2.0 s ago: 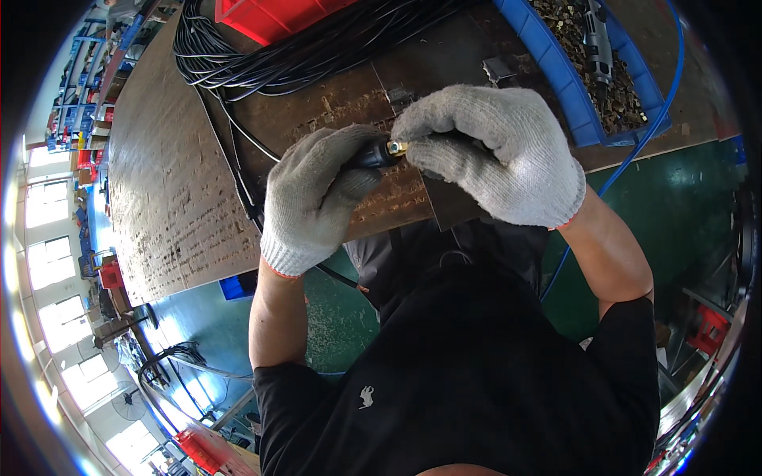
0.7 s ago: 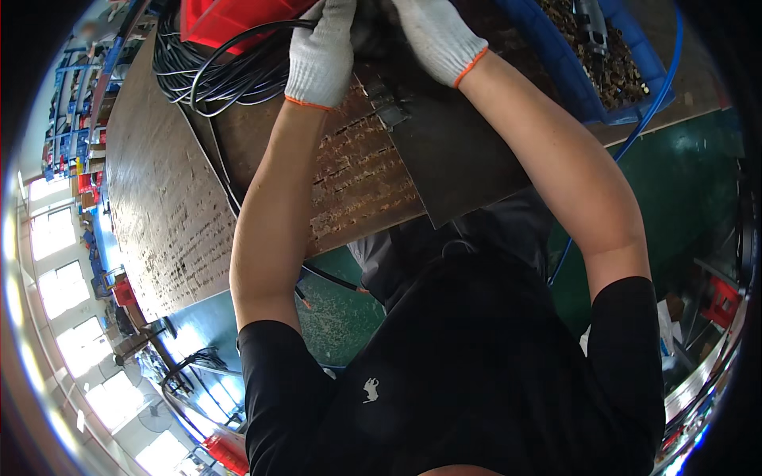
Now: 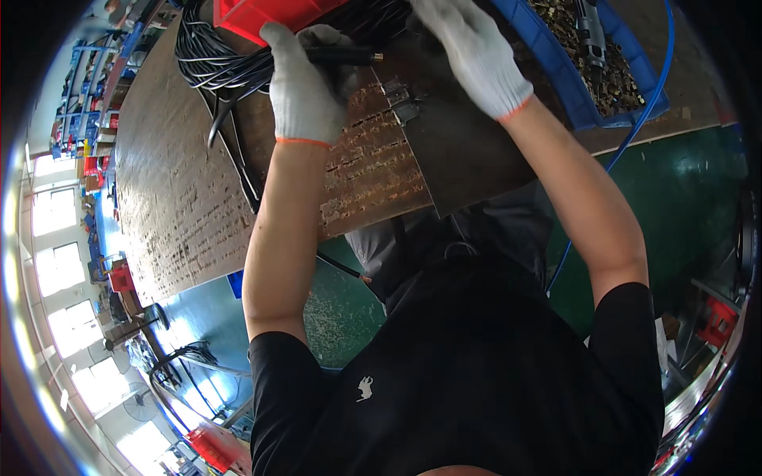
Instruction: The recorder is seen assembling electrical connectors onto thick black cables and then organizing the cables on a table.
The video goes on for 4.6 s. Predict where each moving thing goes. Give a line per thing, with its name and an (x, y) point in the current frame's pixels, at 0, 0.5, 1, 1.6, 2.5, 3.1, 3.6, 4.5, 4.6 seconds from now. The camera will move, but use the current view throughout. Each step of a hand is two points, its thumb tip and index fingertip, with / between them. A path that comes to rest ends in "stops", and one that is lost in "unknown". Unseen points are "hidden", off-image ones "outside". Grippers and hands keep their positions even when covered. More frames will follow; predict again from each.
black cable with connector: (319, 55) (341, 109) (332, 90) hidden hidden hidden hidden hidden hidden
thick black cable: (252, 198) (252, 198) (252, 198) (310, 202) (345, 139) (328, 133) (331, 130) (333, 135) (334, 136)
black connector sleeve: (348, 55) (363, 112) (363, 69) hidden hidden hidden hidden hidden hidden
left hand: (275, 28)/(337, 36) (298, 68)/(374, 66) (296, 93)/(371, 99) (309, 209)/(311, 188) (369, 149)/(377, 128) (357, 126)/(362, 103) (355, 125)/(359, 102) (368, 121)/(372, 91) (370, 121)/(374, 91)
right hand: (413, 16)/(394, 3) (343, 139)/(336, 91) (365, 65)/(354, 41) (360, 176)/(351, 142) (424, 135)/(432, 128) (567, 31)/(549, 11) (539, 13)/(538, 4) (571, 30)/(560, 15) (572, 27)/(561, 14)

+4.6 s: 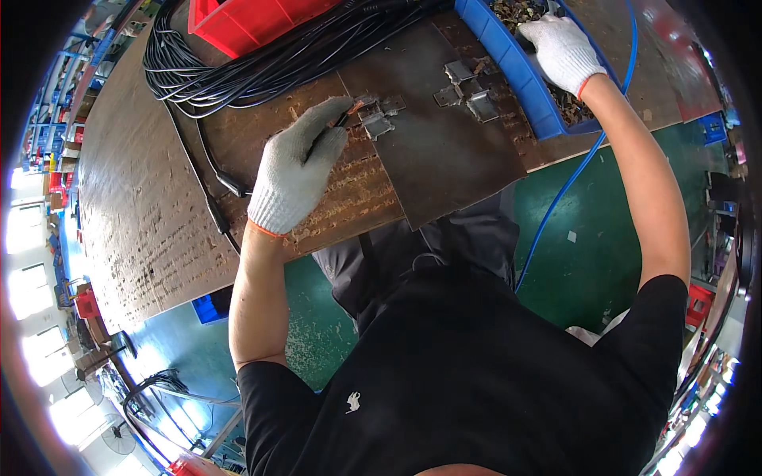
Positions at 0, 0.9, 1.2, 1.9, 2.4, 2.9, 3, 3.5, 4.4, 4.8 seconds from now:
thick black cable: (304, 151) (295, 157) (287, 155) (288, 153) (297, 157) (298, 159) (300, 159) (304, 165) stops
pneumatic screwdriver: (555, 14) (555, 14) (555, 14) (555, 14) (555, 14) (555, 14) (555, 14) (555, 14) (560, 26) (618, 21)
brass connector: hidden (404, 78) (369, 86) (361, 88) (361, 110) (362, 107) (362, 109) (369, 112) (379, 107) (374, 108)
left hand: (340, 136)/(344, 105) (333, 134)/(342, 101) (328, 130)/(334, 96) (330, 130)/(338, 94) (341, 135)/(344, 107) (341, 127)/(336, 114) (342, 128)/(339, 117) (352, 126)/(349, 117) stops
right hand: (538, 41)/(528, 29) (421, 73)/(405, 62) (392, 83)/(375, 68) (381, 84)/(364, 72) (373, 101)/(359, 89) (372, 107)/(364, 95) (375, 111)/(367, 100) (372, 105)/(369, 98) (557, 35)/(573, 23) outside

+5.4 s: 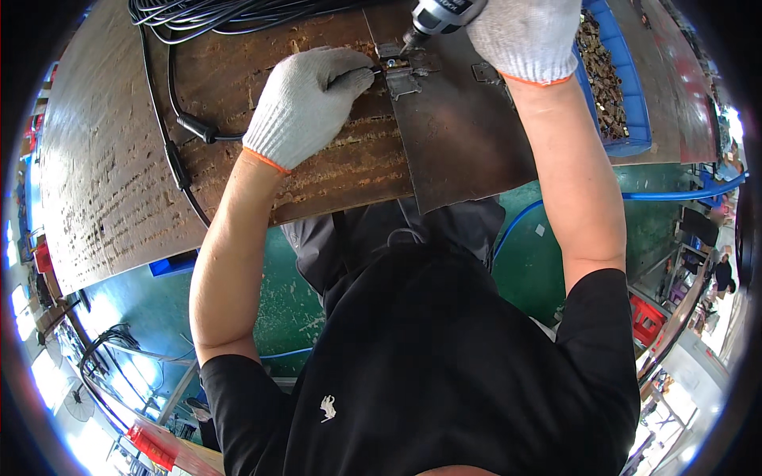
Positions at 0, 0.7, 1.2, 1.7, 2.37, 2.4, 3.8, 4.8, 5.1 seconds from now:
thick black cable: (310, 105) (310, 105) (310, 105) (306, 100) (305, 99) (303, 100) (342, 93) (352, 98) (354, 114)
pneumatic screwdriver: (450, 10) (386, 28) (396, 42) (404, 32) (614, 53) (614, 52) (617, 62) stops
brass connector: (396, 63) (396, 64) (395, 65) (394, 62) (413, 68) (416, 69) (478, 60) (464, 163) (472, 142)
left hand: (362, 77)/(360, 63) (362, 77)/(360, 64) (361, 74)/(360, 63) (363, 72)/(359, 62) (353, 86)/(357, 71) (362, 87)/(363, 72) (231, 114)/(238, 66) (342, 121)/(335, 61) (349, 134)/(347, 80)
right hand: outside outside outside outside (600, 11)/(604, 23) (598, 19)/(604, 30) (503, 53)/(468, 44) (459, 176)/(479, 151) (473, 174)/(491, 145)

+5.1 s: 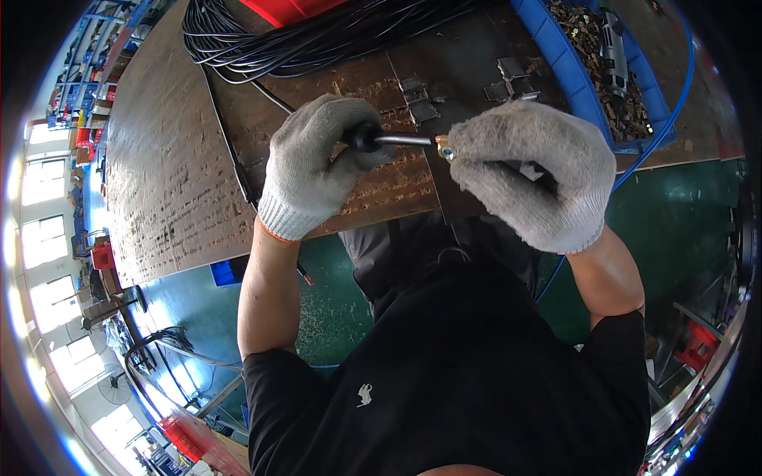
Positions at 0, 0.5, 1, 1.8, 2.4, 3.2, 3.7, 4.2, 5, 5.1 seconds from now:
thick black cable: (369, 138) (376, 149) (393, 149) (339, 31) (337, 8) (324, 44) (317, 59) (320, 69) (334, 91) (335, 91)
brass connector: (445, 148) (425, 149) (426, 145) hidden hidden (366, 57) (359, 71) (354, 74) (380, 106) (381, 106)
black connector sleeve: hidden hidden hidden hidden hidden (350, 53) (347, 66) (345, 74) (377, 104) (378, 104)
left hand: (377, 156)/(369, 113) (389, 171)/(381, 124) (410, 168)/(404, 122) (350, 59)/(351, 46) outside outside/(329, 6) outside/(318, 30) (298, 21)/(298, 40) (312, 52)/(378, 63) (313, 53)/(377, 64)
right hand: (456, 174)/(455, 146) (441, 168)/(438, 144) (438, 161)/(441, 143) (408, 9)/(402, 15) outside/(372, 12) (367, 79)/(378, 64) (368, 88)/(387, 72) (352, 93)/(372, 57) (348, 121)/(356, 72) (349, 125)/(357, 74)

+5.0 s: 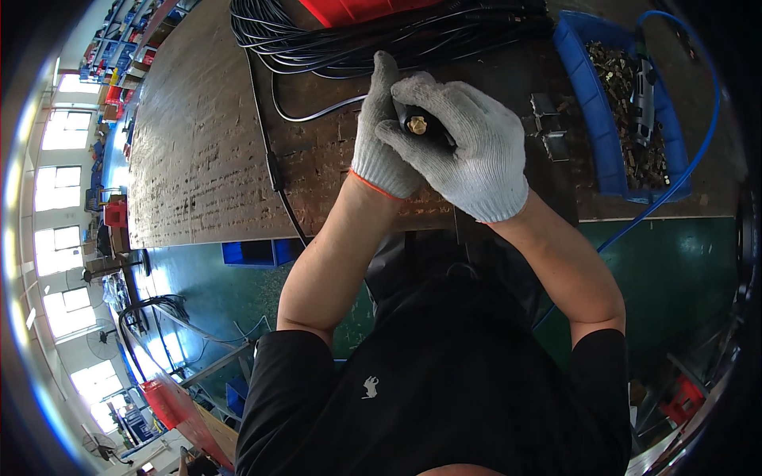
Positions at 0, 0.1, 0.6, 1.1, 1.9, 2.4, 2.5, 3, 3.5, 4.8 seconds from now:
thick black cable: (275, 173) (275, 173) (275, 173) (281, 185) (360, 123) (365, 135) stops
brass connector: (416, 124) (417, 124) (466, 58) hidden hidden hidden hidden hidden hidden hidden
brass connector: hidden hidden hidden hidden hidden hidden hidden hidden (468, 100) (447, 104)
black connector sleeve: (413, 121) (414, 122) (438, 68) hidden hidden hidden hidden hidden hidden hidden
left hand: (359, 60)/(419, 81) (360, 61)/(418, 83) (352, 72)/(424, 98) (290, 218)/(300, 199) (367, 129)/(376, 114) (394, 133)/(401, 116) (396, 135)/(403, 117) (396, 137)/(415, 108) (395, 131)/(414, 100) (398, 130)/(427, 100)
right hand: (384, 134)/(399, 90) (385, 138)/(399, 93) (442, 54)/(445, 37) (512, 90)/(500, 78) (446, 128)/(455, 125) (612, 67)/(601, 44) (608, 77)/(589, 47) (624, 59)/(629, 51) (487, 103)/(472, 85) (461, 100)/(449, 93)

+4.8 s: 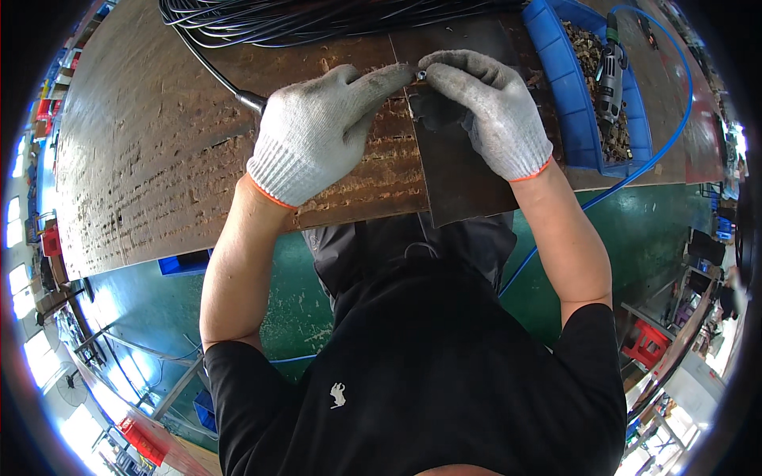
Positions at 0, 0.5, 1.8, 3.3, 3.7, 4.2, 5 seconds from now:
thick black cable: (319, 113) (333, 103) (343, 104) (340, 110) (340, 110) (336, 111) (321, 107)
pneumatic screwdriver: (611, 79) (611, 79) (617, 65) (422, 72) (419, 90) (421, 104) (617, 68)
brass connector: (421, 75) (413, 81) (425, 87) (424, 90) (421, 90) (417, 90) (407, 77)
left hand: (359, 105)/(398, 69) (382, 94)/(385, 75) (395, 98)/(394, 83) (392, 100)/(393, 84) (388, 96)/(388, 81) (388, 97)/(388, 82) (372, 88)/(374, 73)
right hand: (440, 71)/(423, 63) (425, 80)/(419, 68) (608, 72)/(632, 56) outside (390, 23)/(376, 4) (406, 18)/outside (614, 35)/(619, 48)

